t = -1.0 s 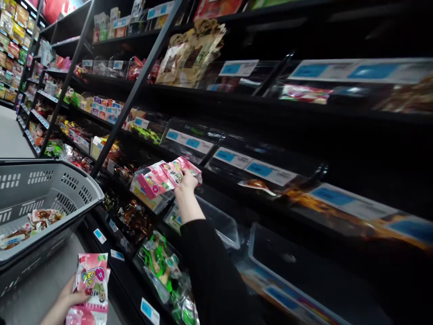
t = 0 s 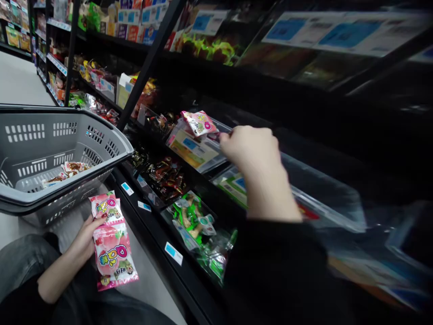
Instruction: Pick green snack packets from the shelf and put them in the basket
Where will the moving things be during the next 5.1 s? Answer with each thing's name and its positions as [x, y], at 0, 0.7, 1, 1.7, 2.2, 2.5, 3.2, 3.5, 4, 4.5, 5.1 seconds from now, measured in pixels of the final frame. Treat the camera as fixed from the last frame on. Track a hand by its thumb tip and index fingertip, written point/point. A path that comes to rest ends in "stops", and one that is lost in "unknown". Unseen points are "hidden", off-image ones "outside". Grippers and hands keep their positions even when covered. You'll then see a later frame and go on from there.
pink peach candy four-packet strip: [112, 239] [143, 240] [140, 244] [141, 249] [142, 246] [143, 247] [143, 251] [144, 248] [144, 252] [138, 268] [150, 260]
dark pink candy packet: hidden [122, 288] [136, 301] [138, 304] [140, 308] [139, 307] [138, 306] [138, 304] [144, 288] [128, 315] outside
left hand: [108, 219]/[106, 209] [123, 228]/[117, 214] [136, 263]/[136, 244] [135, 267]/[138, 258] [138, 262]/[139, 257] [136, 263]/[139, 259] [136, 270]/[139, 260] [136, 268]/[139, 256] [124, 256]/[135, 237] [129, 248]/[129, 225] [134, 299]/[143, 245]

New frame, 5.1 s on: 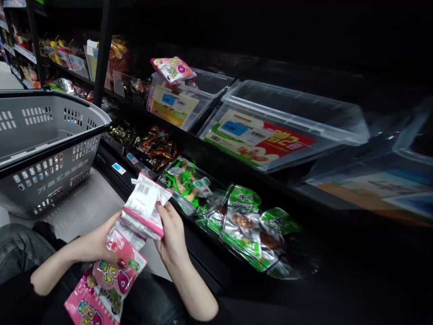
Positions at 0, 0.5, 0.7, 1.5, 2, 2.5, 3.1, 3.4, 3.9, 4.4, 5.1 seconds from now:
pink peach candy four-packet strip: [135, 226] [132, 245] [127, 235] [129, 231] [126, 242] [127, 238] [118, 255] [116, 251] [127, 234] [134, 232] [137, 232]
left hand: [121, 265]/[130, 214] [133, 262]/[141, 245] [131, 245]/[136, 234] [126, 244]/[128, 234] [131, 244]/[134, 238] [129, 244]/[131, 240] [126, 243]/[131, 237] [124, 230]/[125, 229] [124, 251]/[128, 235] [123, 257]/[133, 245] [126, 258]/[133, 250]
right hand: [157, 201]/[157, 198] [165, 196]/[159, 194] [149, 203]/[150, 193] [145, 206]/[149, 197] [147, 203]/[151, 196] [150, 205]/[155, 196] [156, 210]/[154, 189] [129, 226]/[132, 204] [145, 204]/[149, 196] [153, 199]/[156, 194] [159, 200]/[162, 193]

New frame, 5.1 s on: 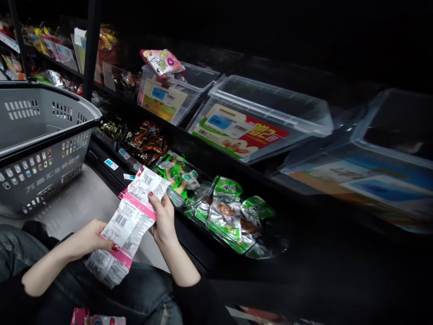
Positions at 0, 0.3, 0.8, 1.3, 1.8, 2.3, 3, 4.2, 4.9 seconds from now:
pink peach candy four-packet strip: [129, 226] [127, 230] [129, 227] [126, 236] [103, 231] [110, 232] [112, 227] [98, 213] [114, 209]
left hand: [118, 250]/[126, 243] [119, 252]/[124, 246] [121, 238]/[124, 238] [116, 239]/[120, 238] [105, 208]/[108, 211] [116, 232]/[117, 209] [114, 245]/[117, 210] [97, 198]/[97, 197] [105, 214]/[95, 194]
right hand: [149, 193]/[153, 187] [147, 192]/[149, 187] [141, 195]/[137, 196] [125, 218]/[122, 220] [133, 198]/[118, 198] [117, 210]/[127, 196] [119, 210]/[128, 193] [118, 230]/[103, 225] [124, 208]/[125, 207]

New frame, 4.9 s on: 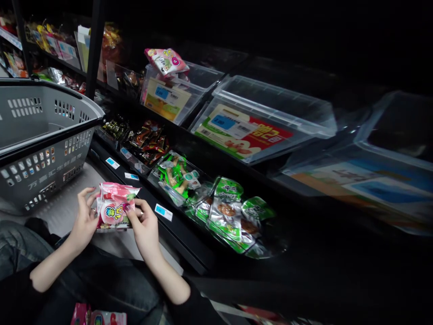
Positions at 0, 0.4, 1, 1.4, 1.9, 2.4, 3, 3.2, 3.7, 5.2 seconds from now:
pink peach candy four-packet strip: [116, 207] [115, 213] [117, 225] [117, 243] [116, 224] [108, 203] [102, 215] [103, 213] [110, 213] [109, 211]
left hand: [107, 212]/[98, 192] [112, 210]/[115, 201] [118, 234]/[119, 215] [107, 254]/[122, 238] [106, 220]/[107, 193] [98, 200]/[88, 185] [103, 200]/[101, 193] [105, 203]/[99, 188] [102, 209]/[96, 184] [87, 195]/[39, 159]
right hand: [126, 206]/[127, 205] [122, 207]/[125, 211] [128, 204]/[130, 206] [125, 222]/[123, 221] [127, 209]/[123, 203] [122, 212]/[122, 210] [110, 220]/[125, 209] [113, 220]/[125, 209] [114, 225]/[115, 209] [139, 235]/[130, 230]

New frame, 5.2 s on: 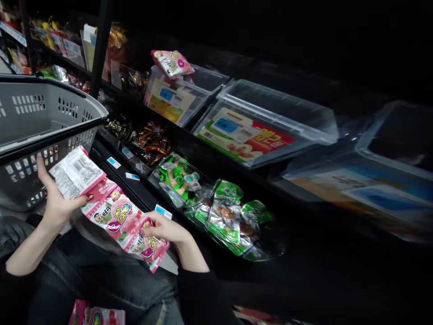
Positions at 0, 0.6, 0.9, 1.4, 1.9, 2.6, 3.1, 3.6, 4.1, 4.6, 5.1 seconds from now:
pink peach candy four-packet strip: [112, 209] [112, 205] [114, 207] [111, 209] [121, 229] [115, 205] [102, 205] [99, 216] [102, 198] [124, 198] [122, 203]
left hand: [90, 193]/[43, 155] [62, 171]/[76, 162] [71, 171]/[75, 160] [78, 175]/[77, 163] [97, 188]/[91, 176] [105, 211]/[115, 194] [106, 197]/[101, 187] [98, 188]/[95, 183] [90, 184]/[87, 176] [106, 204]/[103, 187] [105, 202]/[101, 195]
right hand: [140, 234]/[131, 229] [157, 236]/[150, 232] [154, 233]/[144, 223] [143, 231]/[134, 215] [155, 227]/[134, 213] [131, 204]/[127, 216] [107, 241]/[108, 211] [102, 239]/[96, 232] [124, 221]/[127, 210] [157, 195]/[154, 192] [147, 205]/[151, 195]

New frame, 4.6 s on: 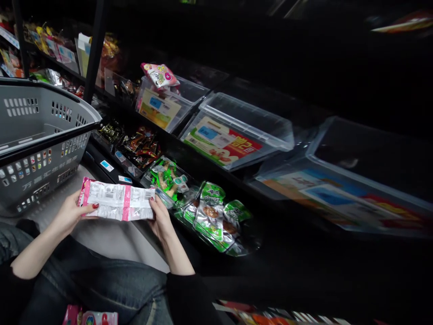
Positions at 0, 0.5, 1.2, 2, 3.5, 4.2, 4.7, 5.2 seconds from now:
pink peach candy four-packet strip: [117, 200] [116, 205] [128, 212] [114, 207] [17, 147] [45, 132] [58, 126] hidden
dark pink candy packet: [91, 317] [91, 317] [91, 317] [91, 317] hidden hidden [122, 175] [108, 196]
left hand: [100, 206]/[96, 190] [99, 205]/[95, 198] [99, 221]/[103, 213] [111, 218]/[105, 199] [27, 143]/[27, 131] unknown
right hand: [148, 197]/[145, 193] [139, 207]/[143, 196] [154, 214]/[159, 206] [127, 216]/[136, 198] unknown

